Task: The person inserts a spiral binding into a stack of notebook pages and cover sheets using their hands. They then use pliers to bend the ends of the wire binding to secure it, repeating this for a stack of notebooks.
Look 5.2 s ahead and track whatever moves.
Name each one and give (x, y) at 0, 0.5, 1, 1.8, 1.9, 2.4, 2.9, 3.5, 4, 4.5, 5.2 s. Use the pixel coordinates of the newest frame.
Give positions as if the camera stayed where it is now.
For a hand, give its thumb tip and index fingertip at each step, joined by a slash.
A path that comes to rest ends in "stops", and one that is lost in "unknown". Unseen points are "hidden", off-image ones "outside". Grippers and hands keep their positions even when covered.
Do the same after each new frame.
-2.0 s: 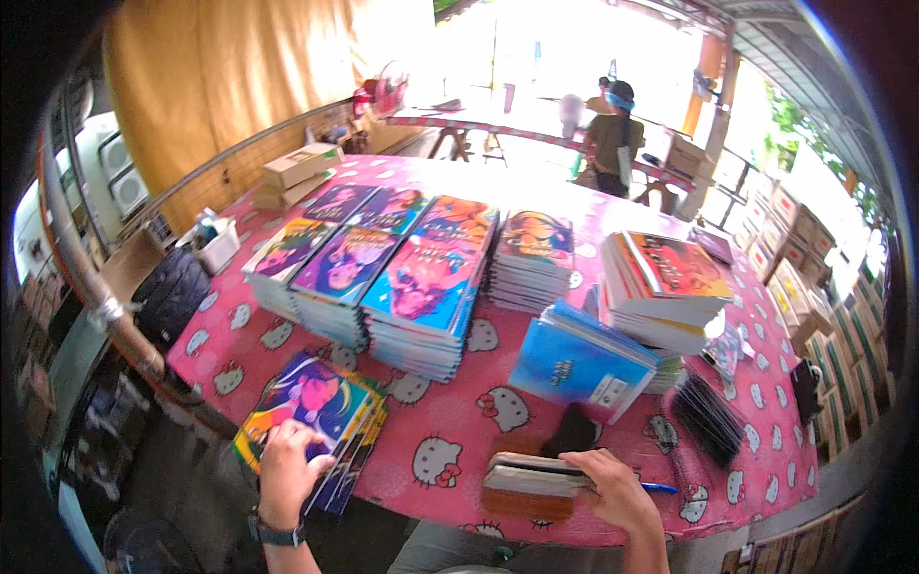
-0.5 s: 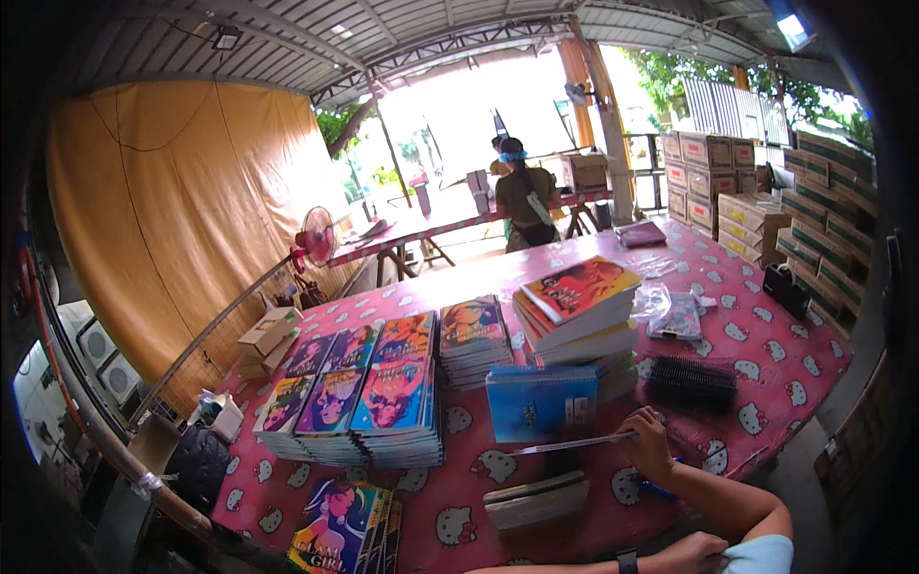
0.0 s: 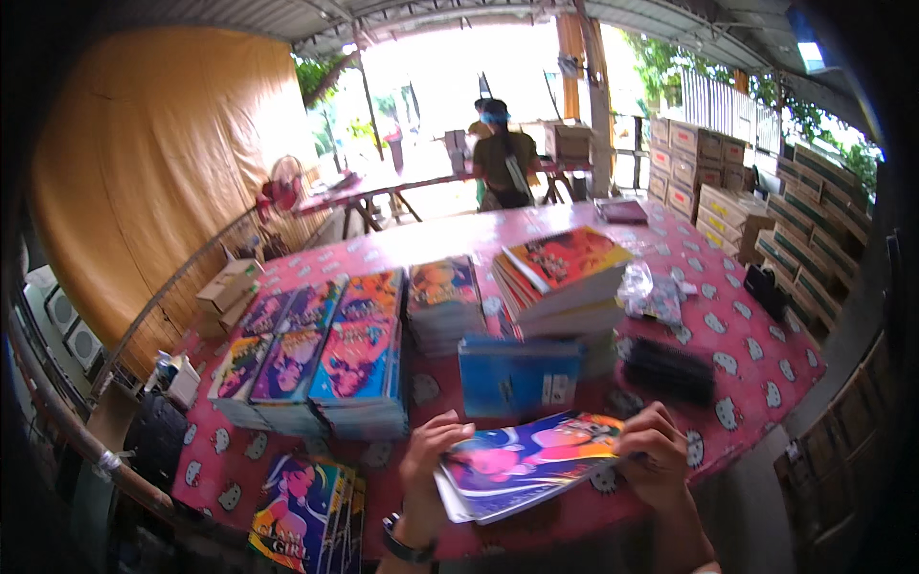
Glam Girl notebook with blue back: (528, 462) (517, 451) (520, 460) (450, 482) (455, 483) (467, 488) (470, 478) (467, 480) (469, 477) (468, 477) (458, 482)
black spiral binding coil: hidden hidden hidden hidden (652, 432) (672, 387) (594, 478) (591, 479) (588, 483) (586, 494) (583, 497)
left hand: (476, 459)/(464, 429) (461, 480)/(440, 462) (471, 488)/(455, 472) (389, 454)/(391, 441) (389, 455)/(393, 442) (396, 455)/(395, 447) (556, 482)/(542, 463) (531, 494)/(532, 482) (534, 496)/(532, 488) (534, 496)/(532, 484) (547, 501)/(549, 484)
right hand: (609, 451)/(621, 440) (581, 463)/(584, 449) (584, 463)/(582, 447) (606, 435)/(608, 426) (630, 423)/(632, 417) (668, 390)/(663, 368) (580, 481)/(569, 460) (565, 488)/(565, 474) (567, 489)/(562, 476) (570, 498)/(555, 480) (527, 472)/(514, 428)

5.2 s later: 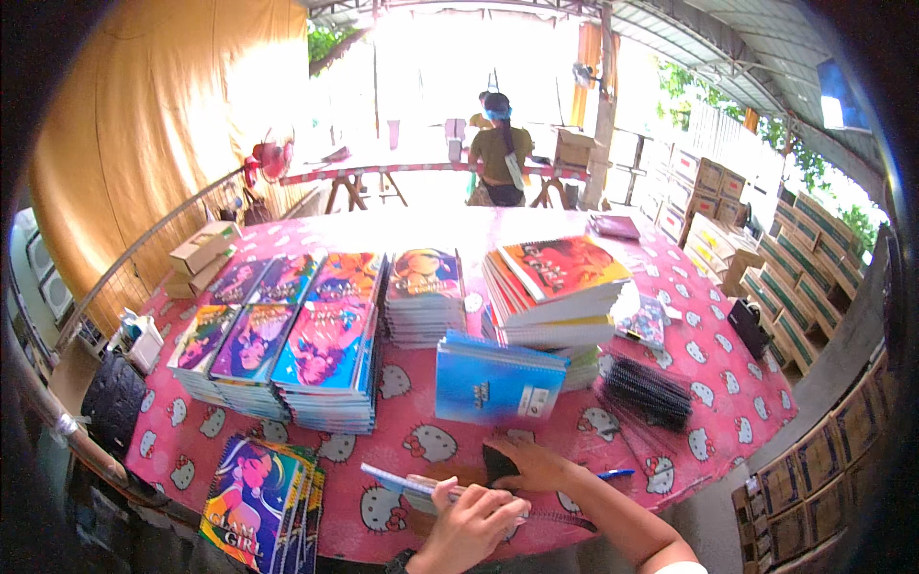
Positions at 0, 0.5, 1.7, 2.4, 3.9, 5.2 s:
Glam Girl notebook with blue back: (428, 492) (420, 489) (443, 490) (452, 494) (464, 497) (483, 518)
black spiral binding coil: (557, 519) hidden (540, 517) (536, 510) (471, 503) (484, 512)
black rubber pad: (501, 464) (531, 468) (528, 481) (503, 471) (453, 461) hidden
left hand: (519, 520)/(523, 503) (516, 509)/(514, 505) (490, 514)/(484, 476) (431, 488)/(387, 451) (406, 477)/(401, 458) (487, 510)/(476, 498)
right hand: (496, 483)/(487, 437) (528, 486)/(531, 453) (536, 495)/(525, 485) (509, 485)/(504, 471) (473, 475)/(446, 465) (480, 519)/(490, 499)

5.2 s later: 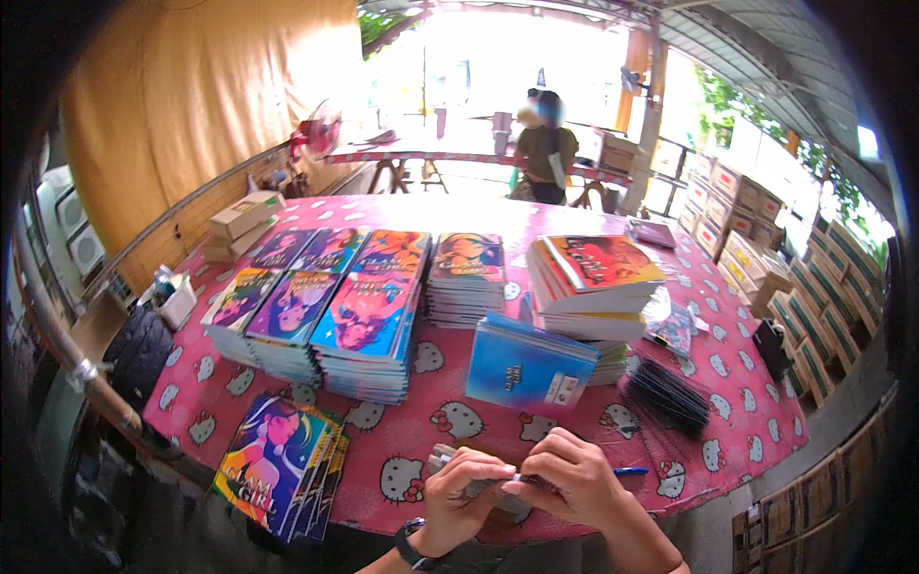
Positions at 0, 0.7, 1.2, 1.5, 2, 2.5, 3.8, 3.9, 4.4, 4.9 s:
Glam Girl notebook with blue back: (514, 485) (268, 423) (281, 451) stops
Glam Girl notebook with blue back: (527, 372) (527, 372) (527, 372) (527, 372) (529, 368) (482, 455) (468, 464) (488, 462) (475, 460) (474, 460)
black spiral binding coil: (517, 478) (258, 424) (320, 466) (320, 464) (320, 464) hidden hidden hidden hidden hidden
black spiral binding coil: hidden hidden hidden hidden hidden hidden (652, 419) (661, 408) (589, 490) (587, 493)
left hand: (514, 483)/(507, 468) (203, 459)/(197, 448) (326, 502)/(299, 451) (366, 475)/(340, 439) (443, 426)/(411, 376) (442, 449)/(419, 432) (398, 422)/(391, 391) (457, 454)/(429, 406) (533, 492)/(541, 477) (534, 493)/(537, 481)
right hand: (509, 488)/(522, 469) (608, 443)/(617, 404) (515, 497)/(511, 460) (566, 387)/(575, 363) (557, 363)/(563, 348) (556, 484)/(563, 461) (649, 405)/(657, 390) (656, 404)/(661, 385) (567, 492)/(564, 477) (572, 489)/(562, 480)

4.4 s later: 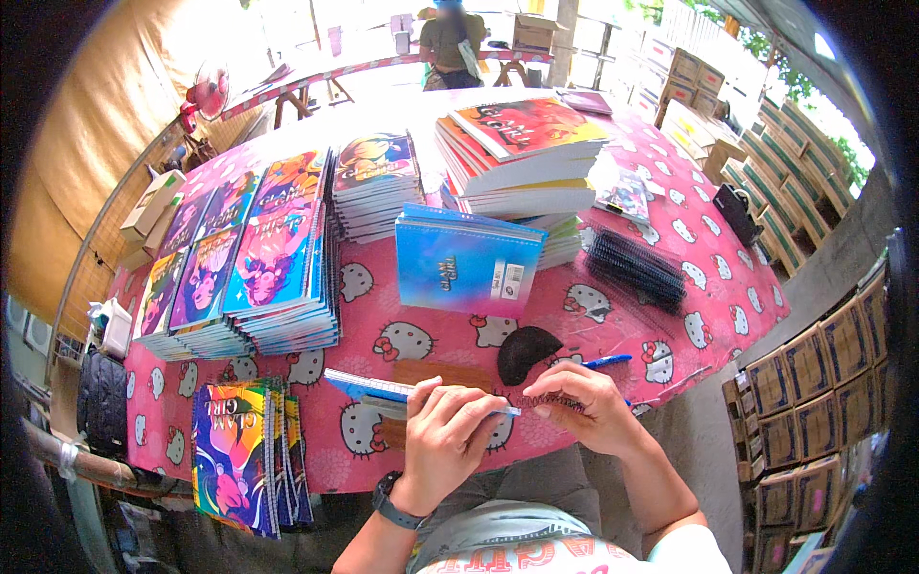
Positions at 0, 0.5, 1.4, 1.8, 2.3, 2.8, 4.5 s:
black spiral binding coil: (563, 402) (561, 406) (550, 414) (552, 403) hidden hidden (537, 414)
black rubber pad: (526, 352) (526, 352) (526, 352) (526, 352) (529, 357) (535, 371) (488, 368)
left hand: (498, 417)/(501, 400) (499, 418)/(498, 405) (503, 418)/(502, 402) (509, 420)/(510, 412) (516, 411)/(511, 412) (519, 409)/(511, 398) (449, 415)/(427, 369)
right hand: (537, 409)/(528, 393) (542, 404)/(527, 396) (529, 425)/(521, 399) (531, 413)/(511, 373) (531, 378)/(533, 329) (542, 375)/(533, 359) (498, 384)/(487, 372)

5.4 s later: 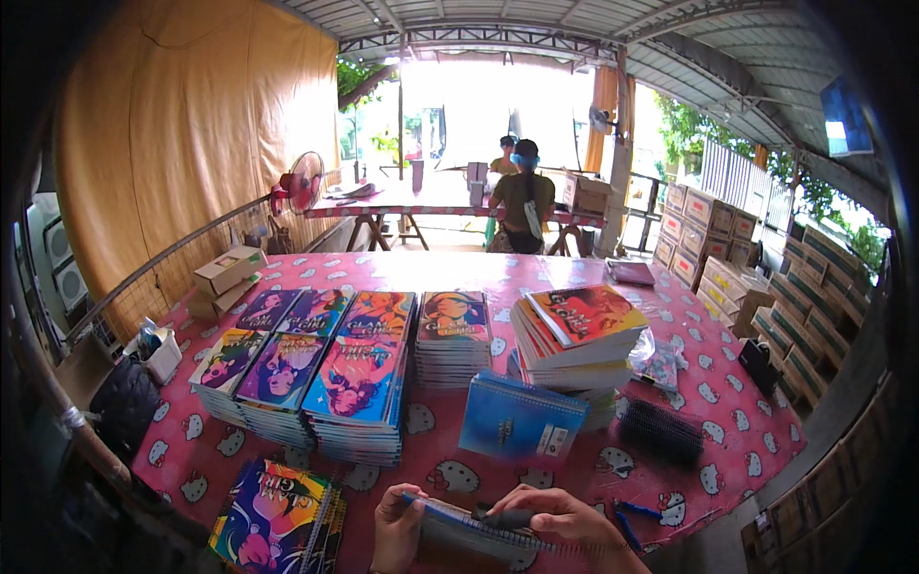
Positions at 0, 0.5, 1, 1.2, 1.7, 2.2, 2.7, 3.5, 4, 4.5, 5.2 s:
Glam Girl notebook with blue back: (474, 531) (481, 525) (485, 529) (485, 528) (487, 537) (486, 536) (500, 531) (516, 550) (526, 547) (504, 506) (350, 490)
black spiral binding coil: (546, 544) (531, 539) (535, 543) (519, 540) (509, 542) (495, 540) (503, 529) (537, 535) (563, 538) (510, 465) (425, 462)
black rubber pad: (507, 518) (524, 512) (512, 506) (499, 496) (481, 496) (466, 500) (493, 489) stops
left hand: (419, 500)/(415, 491) (436, 510)/(419, 490) (434, 512)/(418, 491) (433, 512)/(417, 489) (425, 515)/(420, 494) (415, 503)/(422, 497) (437, 496)/(444, 485) (512, 542)/(510, 523) (521, 519)/(526, 503) (394, 470)/(405, 453) (305, 524)/(285, 475)
right hand: (527, 526)/(504, 513) (522, 519)/(516, 505) (512, 512)/(505, 496) (509, 509)/(494, 493) (489, 512)/(479, 495) (480, 508)/(463, 488) (528, 520)/(515, 494) (513, 542)/(522, 524) (574, 519)/(589, 472) (579, 542)/(582, 506) outside/(473, 536)

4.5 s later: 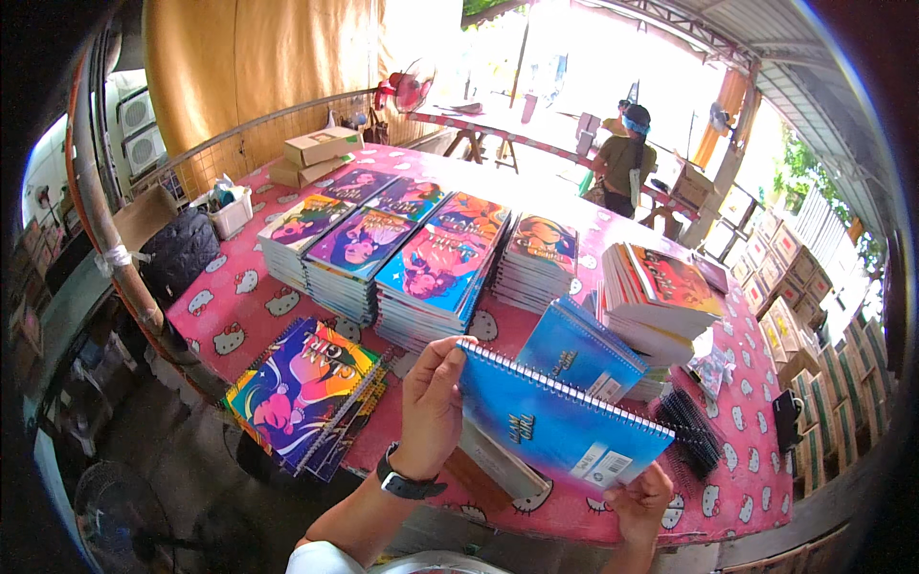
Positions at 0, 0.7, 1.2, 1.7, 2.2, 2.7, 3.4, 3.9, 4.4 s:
Glam Girl notebook with blue back: (557, 423) (405, 365) (308, 384) (323, 379) stops
Glam Girl notebook with blue back: (577, 354) (577, 354) (577, 354) (577, 354) (575, 363) (543, 437) (501, 433) (485, 431) (484, 430)
black spiral binding coil: (567, 387) (483, 361) (330, 410) (336, 406) (336, 406) (336, 406) hidden hidden hidden
black spiral binding coil: hidden hidden hidden hidden hidden hidden hidden (664, 451) (684, 437)
left hand: (459, 355)/(473, 342) (340, 392)/(335, 337) (293, 370)/(269, 332) (441, 417)/(440, 392) (513, 377)/(490, 310) (501, 423)/(495, 399) (461, 410)/(456, 387) (457, 378)/(459, 370) (442, 369)/(444, 345)
right hand: (601, 491)/(614, 456) (487, 501)/(504, 451) (544, 470)/(546, 432) (606, 359)/(619, 339) (618, 384)/(633, 373) (568, 481)/(574, 464) (576, 463)/(577, 440) (647, 432)/(651, 429) (683, 434)/(691, 417)

